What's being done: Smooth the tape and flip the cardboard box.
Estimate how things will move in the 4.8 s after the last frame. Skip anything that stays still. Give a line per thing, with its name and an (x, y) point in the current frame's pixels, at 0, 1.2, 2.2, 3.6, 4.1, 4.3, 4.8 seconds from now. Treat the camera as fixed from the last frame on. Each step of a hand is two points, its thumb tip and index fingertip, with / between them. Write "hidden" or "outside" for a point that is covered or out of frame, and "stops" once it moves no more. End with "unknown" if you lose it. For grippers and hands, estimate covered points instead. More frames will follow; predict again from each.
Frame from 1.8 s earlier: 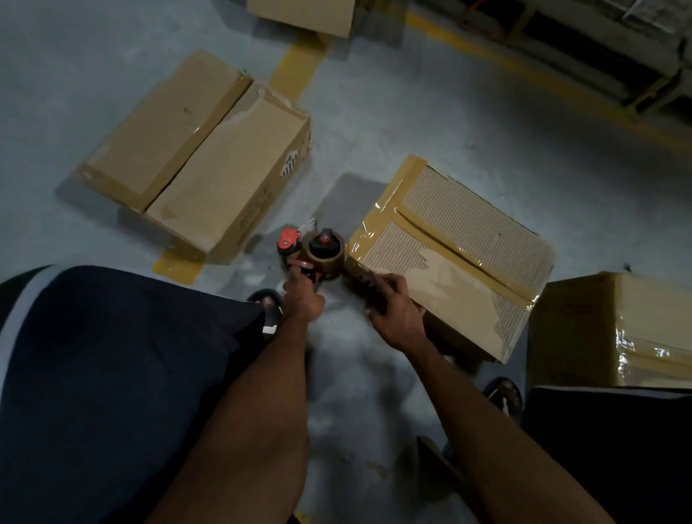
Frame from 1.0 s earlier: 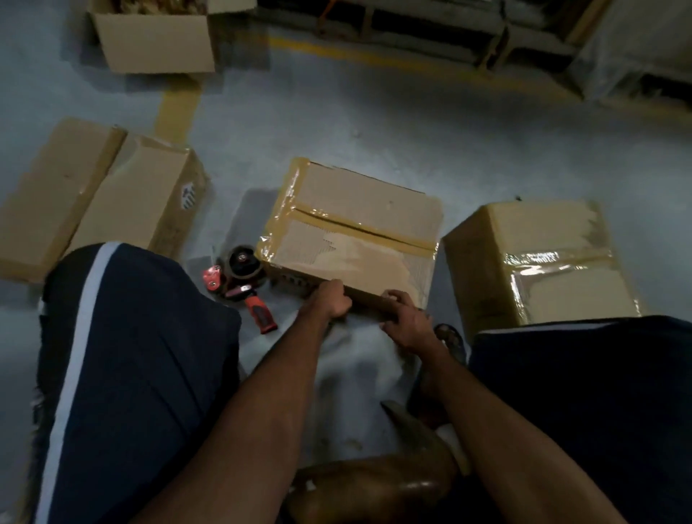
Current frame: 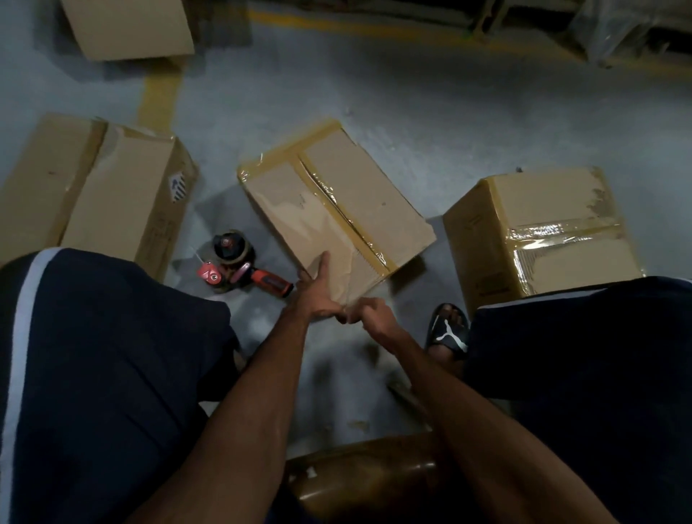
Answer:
cardboard box with torn corrugated top: (336, 214) (347, 232) (352, 278) (350, 263) stops
left hand: (346, 319)/(323, 251) (302, 327)/(302, 288) (313, 284)/(301, 258) (295, 189)/(294, 193) (306, 192)/(306, 194) stops
right hand: (354, 321)/(348, 323) (389, 319)/(394, 298) (384, 279)/(402, 248) (397, 197)/(402, 195) (397, 196)/(407, 187) (394, 200)/(398, 187) (325, 197)/(324, 193)

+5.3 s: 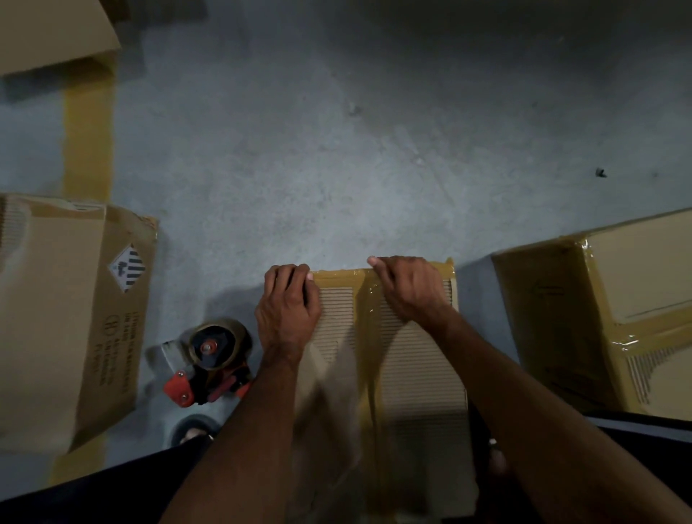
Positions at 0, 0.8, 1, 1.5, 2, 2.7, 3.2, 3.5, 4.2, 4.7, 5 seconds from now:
right hand: (374, 253)/(383, 269) (422, 241)/(410, 259) (421, 242)/(412, 259) (402, 256)/(406, 266) (399, 260)/(408, 266) (406, 247)/(413, 264) (409, 248)/(413, 263) (400, 257)/(407, 263) (397, 260)/(408, 263) (396, 272)/(385, 260) (391, 271)/(390, 265)

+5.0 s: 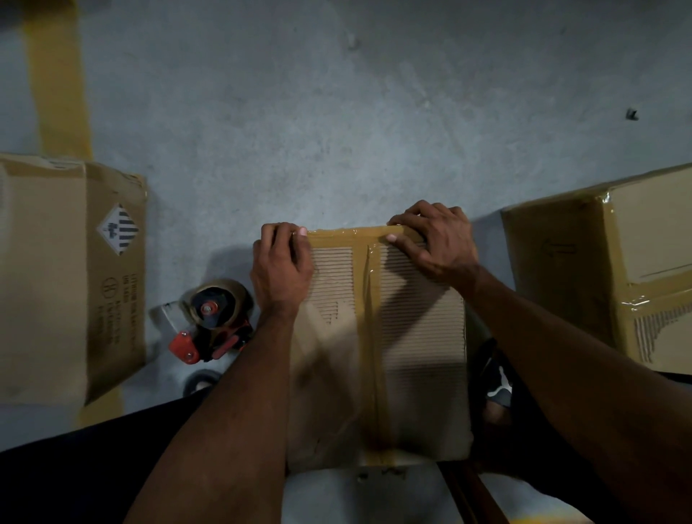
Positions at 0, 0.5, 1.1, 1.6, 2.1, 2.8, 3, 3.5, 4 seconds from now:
cardboard box with torn corrugated top: (376, 346) (374, 349) (377, 369) (386, 447) (398, 486) (399, 396) (400, 380) (344, 429) (319, 423)
left hand: (297, 232)/(297, 236) (299, 232)/(295, 235) (320, 432)/(300, 386) (318, 490)/(270, 406) (281, 522)/(235, 407) (256, 341)/(210, 271) (286, 333)/(185, 223) (429, 416)/(201, 311) (401, 368)/(178, 268)
right hand: (391, 230)/(391, 223) (392, 231)/(398, 222) (418, 431)/(449, 370) (467, 516)/(491, 405) (545, 516)/(573, 397) (572, 378)/(608, 316) (549, 398)/(602, 328) (478, 431)/(539, 409) (444, 504)/(479, 437)

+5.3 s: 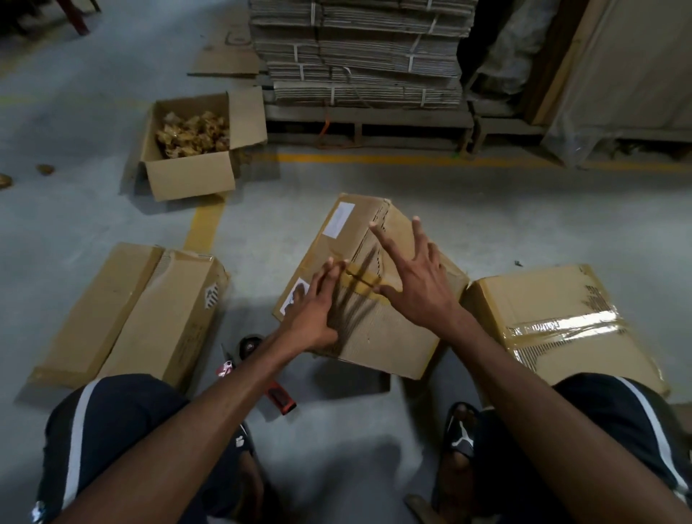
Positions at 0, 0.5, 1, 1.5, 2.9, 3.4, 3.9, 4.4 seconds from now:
cardboard box with torn corrugated top: (373, 290) (370, 290) (366, 291) (356, 280) (351, 318) (366, 352) (364, 349) (362, 367)
left hand: (330, 335)/(341, 261) (337, 340)/(352, 267) (329, 334)/(277, 284) (318, 306)/(286, 270) (308, 276)/(303, 250) (313, 286)/(314, 268) (330, 300)/(281, 266) (331, 341)/(308, 321)
right hand: (374, 286)/(378, 221) (372, 277)/(373, 223) (354, 276)/(359, 229) (359, 266)/(371, 219) (389, 292)/(412, 257) (396, 300)/(422, 271) (391, 316)/(433, 266) (399, 353)/(405, 342)

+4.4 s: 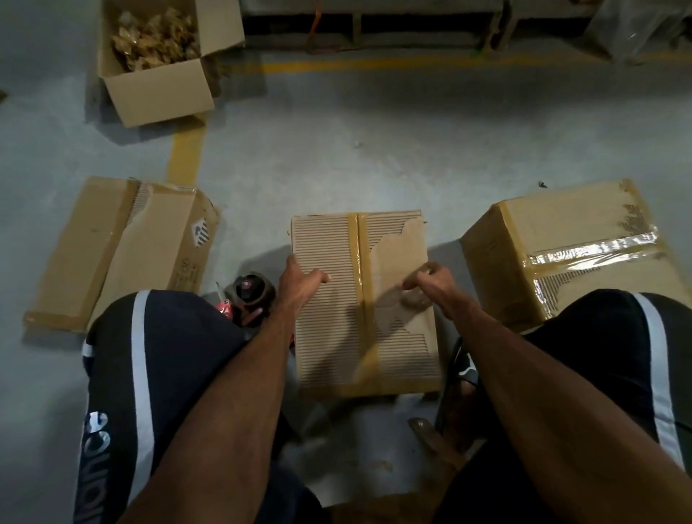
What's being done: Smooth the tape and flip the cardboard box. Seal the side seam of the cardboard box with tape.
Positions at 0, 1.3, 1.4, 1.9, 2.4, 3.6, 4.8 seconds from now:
red and black tape dispenser with brown tape: (245, 301) (245, 301) (245, 301) (237, 302) (204, 281) (311, 114) (311, 135)
left hand: (329, 277)/(303, 256) (304, 329)/(295, 309) (299, 320)/(281, 309) (281, 320)/(277, 314) (249, 292)/(255, 298) (362, 159)/(345, 165) (343, 188)/(329, 192)
right hand: (404, 287)/(411, 276) (345, 342)/(326, 301) (336, 338)/(321, 298) (342, 344)/(320, 303) (321, 337)/(310, 291) (370, 140)/(389, 119) (395, 144)/(399, 151)

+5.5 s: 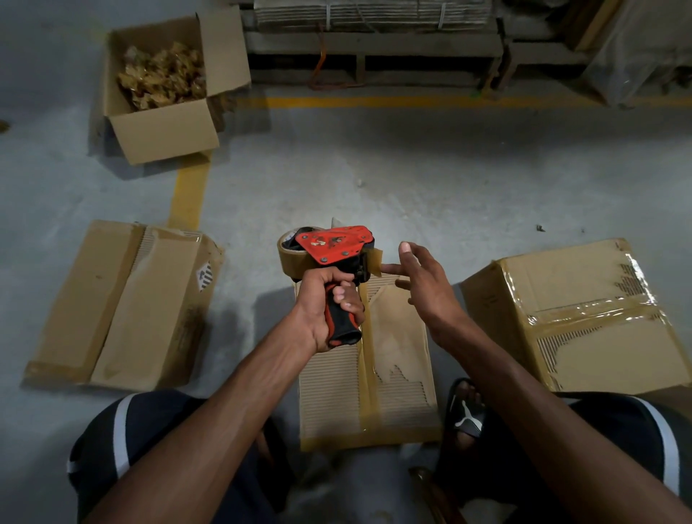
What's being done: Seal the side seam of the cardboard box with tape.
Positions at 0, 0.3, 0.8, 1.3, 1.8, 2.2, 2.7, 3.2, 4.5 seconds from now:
red and black tape dispenser with brown tape: (330, 263) (329, 263) (329, 264) (330, 263) (345, 230) (367, 236) (374, 238) (394, 255) (382, 246)
left hand: (355, 280)/(342, 286) (355, 281)/(341, 286) (356, 283)/(342, 287) (356, 284)/(343, 289) (357, 284)/(344, 283) (360, 296)/(354, 295) (361, 297)/(355, 297) (355, 303)/(349, 313) (351, 261)/(342, 257)
right hand: (407, 241)/(402, 241) (409, 242)/(401, 245) (410, 243)/(403, 247) (399, 252)/(393, 275) (420, 250)/(406, 271) (410, 257)/(394, 293) (421, 271)/(407, 276) (453, 280)/(434, 278) (427, 256)/(423, 261)

